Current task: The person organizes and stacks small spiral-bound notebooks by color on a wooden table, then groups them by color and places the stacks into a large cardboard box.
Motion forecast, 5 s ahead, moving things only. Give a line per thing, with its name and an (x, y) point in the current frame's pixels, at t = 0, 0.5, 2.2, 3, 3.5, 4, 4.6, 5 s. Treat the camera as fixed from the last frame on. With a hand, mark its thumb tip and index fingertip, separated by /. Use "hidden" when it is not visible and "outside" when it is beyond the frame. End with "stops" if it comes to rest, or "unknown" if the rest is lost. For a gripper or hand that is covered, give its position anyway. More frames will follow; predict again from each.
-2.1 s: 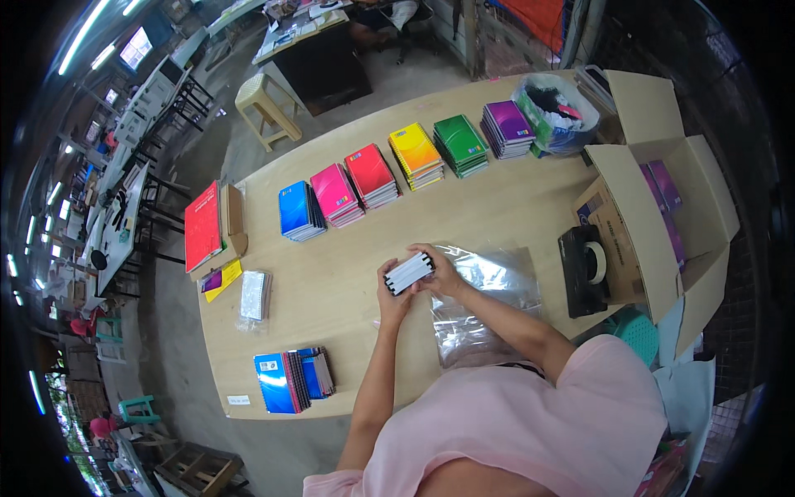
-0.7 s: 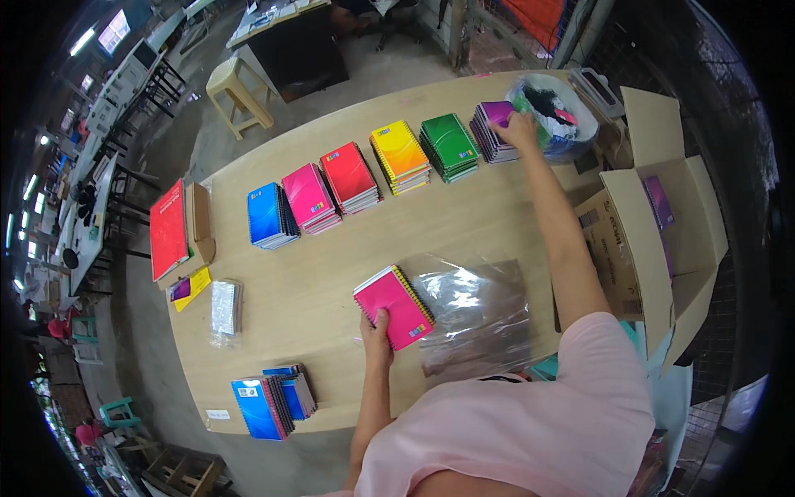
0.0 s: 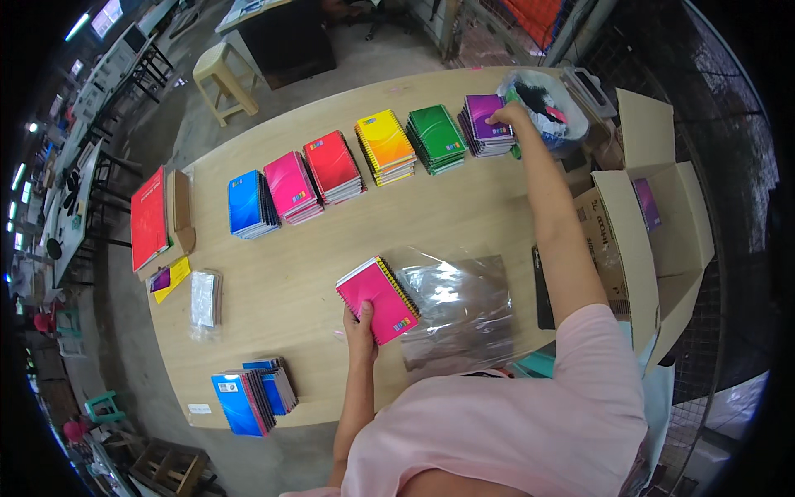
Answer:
bundle of small spiral notebooks: (378, 301) (372, 301) (404, 358) (363, 327) (349, 343) (230, 403) (226, 403) (225, 417)
left hand: (363, 299)/(365, 291) (358, 299)/(359, 290) (391, 373)/(378, 362) (379, 349)/(340, 324) (343, 345)/(314, 338) (210, 417)/(216, 407) (207, 411)/(211, 401) (217, 447)/(201, 457)
right hand: (485, 122)/(500, 115) (478, 122)/(490, 119) (401, 346)/(374, 318) (369, 346)/(361, 305) (349, 351)/(347, 312) (230, 405)/(237, 380) (226, 408)/(226, 358) (248, 374)/(253, 345)

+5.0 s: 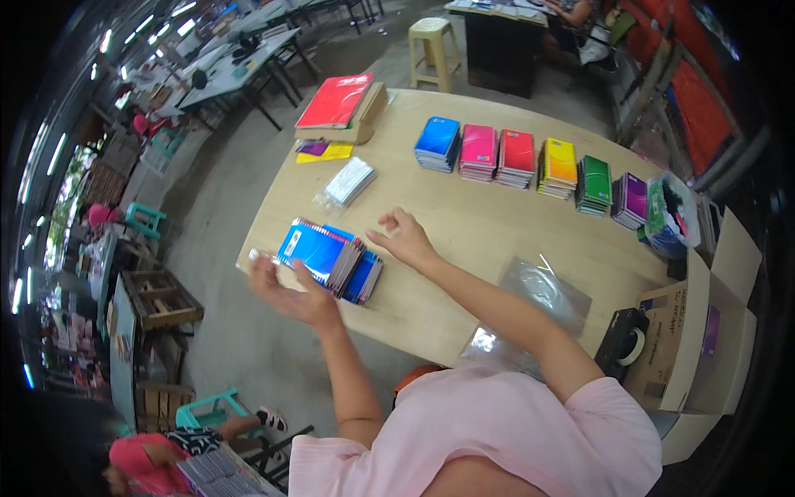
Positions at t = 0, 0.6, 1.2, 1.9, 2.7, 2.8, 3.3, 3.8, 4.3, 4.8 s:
bundle of small spiral notebooks: hidden (441, 141) (456, 183) (444, 198) (458, 195) (463, 196) (475, 206) (491, 214) (514, 259) (513, 234)
left hand: (308, 251)/(283, 247) (435, 140)/(418, 134) (452, 179)/(453, 172) (443, 198)/(441, 187) (448, 192)/(455, 187) (458, 191)/(464, 186) (469, 199)/(477, 194) (490, 208)/(492, 202) (506, 232)/(519, 239) (510, 220)/(519, 223)
right hand: (369, 236)/(387, 224) (496, 261)/(497, 262) (518, 152)/(534, 143) (474, 161)/(473, 151) (506, 175)/(506, 163) (528, 170)/(527, 154) (513, 209)/(508, 193) (575, 182)/(573, 165) (538, 226)/(530, 224) (608, 190)/(621, 190)

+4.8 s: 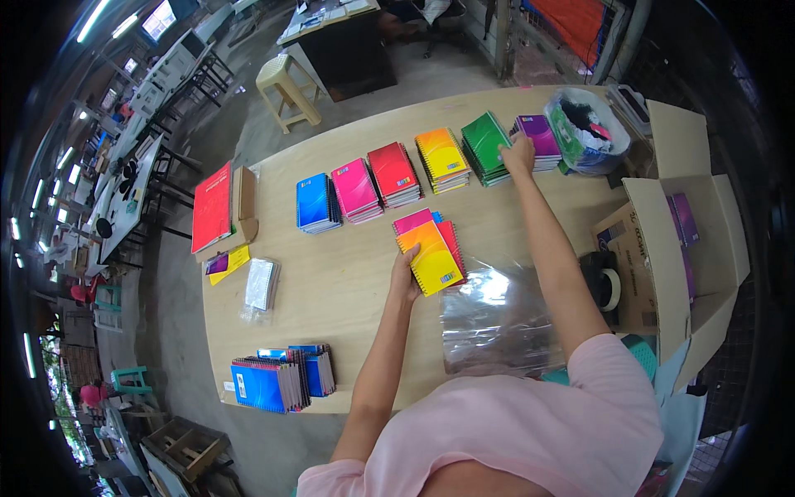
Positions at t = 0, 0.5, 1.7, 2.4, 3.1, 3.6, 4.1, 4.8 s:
bundle of small spiral notebooks: (430, 253) (422, 264) (451, 283) (431, 276) (465, 341) (407, 338) (391, 357) (402, 347)
left hand: (418, 244)/(430, 239) (415, 257)/(422, 246) (439, 279)/(448, 269) (423, 271)/(424, 260) (450, 362)/(457, 332) (421, 360)/(376, 325) (411, 370)/(372, 339) (418, 362)/(387, 343)
right hand: (505, 147)/(518, 139) (453, 259)/(463, 245) (519, 169)/(519, 159) (516, 193)/(513, 170) (484, 287)/(454, 304) (430, 355)/(411, 307) (407, 375)/(390, 323) (410, 365)/(401, 324)

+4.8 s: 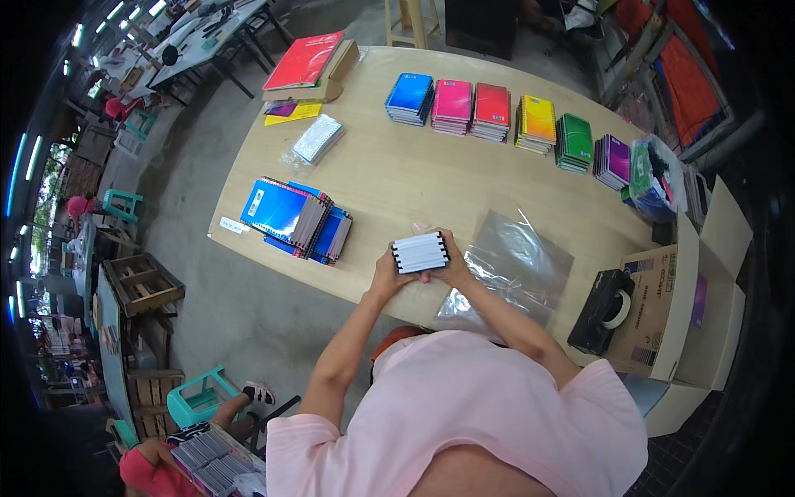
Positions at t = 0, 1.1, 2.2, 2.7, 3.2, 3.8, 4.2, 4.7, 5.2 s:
bundle of small spiral notebooks: (420, 253) (337, 179) stops
bundle of small spiral notebooks: hidden hidden (406, 93) (406, 91) (436, 160) (466, 186) (464, 200) (435, 214) (435, 209)
left hand: (424, 278)/(406, 245) (423, 273)/(396, 246) (398, 98)/(384, 96) (402, 89)/(389, 87) (432, 154)/(434, 148) (448, 180)/(460, 178) (438, 179)/(469, 180) (431, 205)/(440, 197) (428, 202)/(431, 195)
right hand: (416, 276)/(431, 233) (326, 179)/(347, 164) (499, 204)/(502, 203) (502, 173)/(504, 173) (499, 108)/(515, 106) (474, 184)/(462, 167) (458, 191)/(444, 173) (449, 102)/(443, 94) (447, 96)/(433, 98)

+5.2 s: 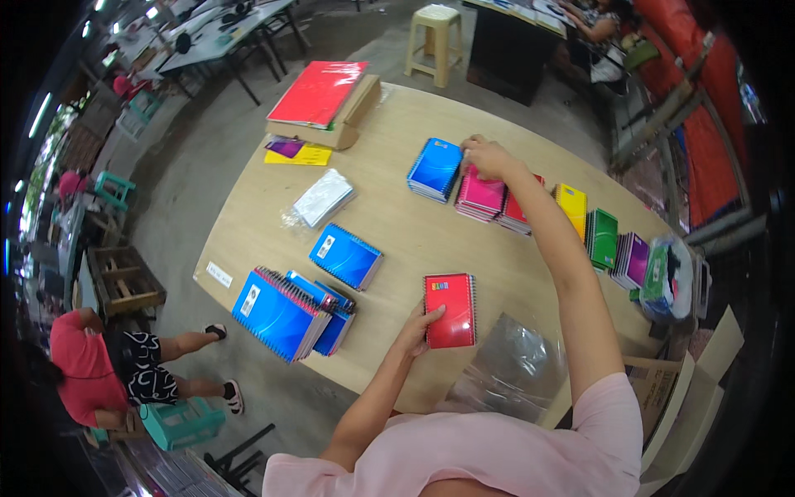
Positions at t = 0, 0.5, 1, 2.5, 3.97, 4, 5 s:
bundle of small spiral notebooks: (450, 311) (442, 277) (473, 325) (488, 314) (499, 320) (496, 318) (487, 371)
left hand: (444, 306)/(446, 292) (439, 271)/(438, 258) (458, 312)/(474, 307) (485, 313)/(488, 302) (499, 323)/(498, 307) (496, 322)/(494, 305) (456, 402)/(468, 377)
right hand: (479, 172)/(464, 171) (498, 205)/(485, 182) (492, 291)/(489, 283) (570, 250)/(577, 233) (645, 268)/(647, 268) (646, 266)/(649, 264) (527, 335)/(483, 322)

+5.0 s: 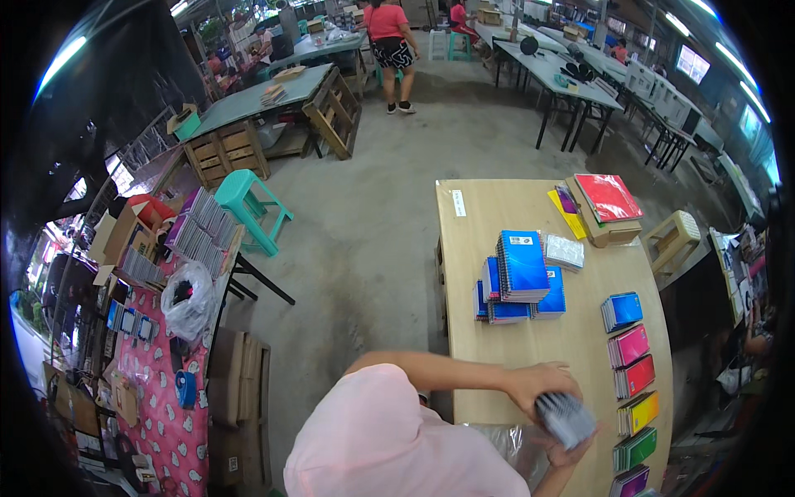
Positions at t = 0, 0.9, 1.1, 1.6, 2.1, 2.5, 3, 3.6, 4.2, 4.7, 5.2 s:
bundle of small spiral notebooks: (565, 420) (545, 392) (542, 393) (534, 388) (528, 381) (542, 377) (538, 387) (568, 283) (559, 282) stops
left hand: (538, 417)/(570, 405) (529, 410)/(544, 371) (525, 406)/(539, 372) (514, 399)/(529, 369) (509, 393)/(524, 362) (528, 393)/(534, 359) (521, 393)/(533, 366) (504, 396)/(518, 369) (508, 396)/(520, 372) stops
right hand: (598, 424)/(580, 399) (530, 402)/(564, 385) (528, 402)/(561, 388) (509, 390)/(546, 385) (504, 387)/(538, 384) (549, 379)/(561, 371) (548, 373)/(557, 372) (578, 270)/(575, 286) (564, 263)/(568, 260) (565, 269)/(563, 283) (574, 269)/(572, 287)

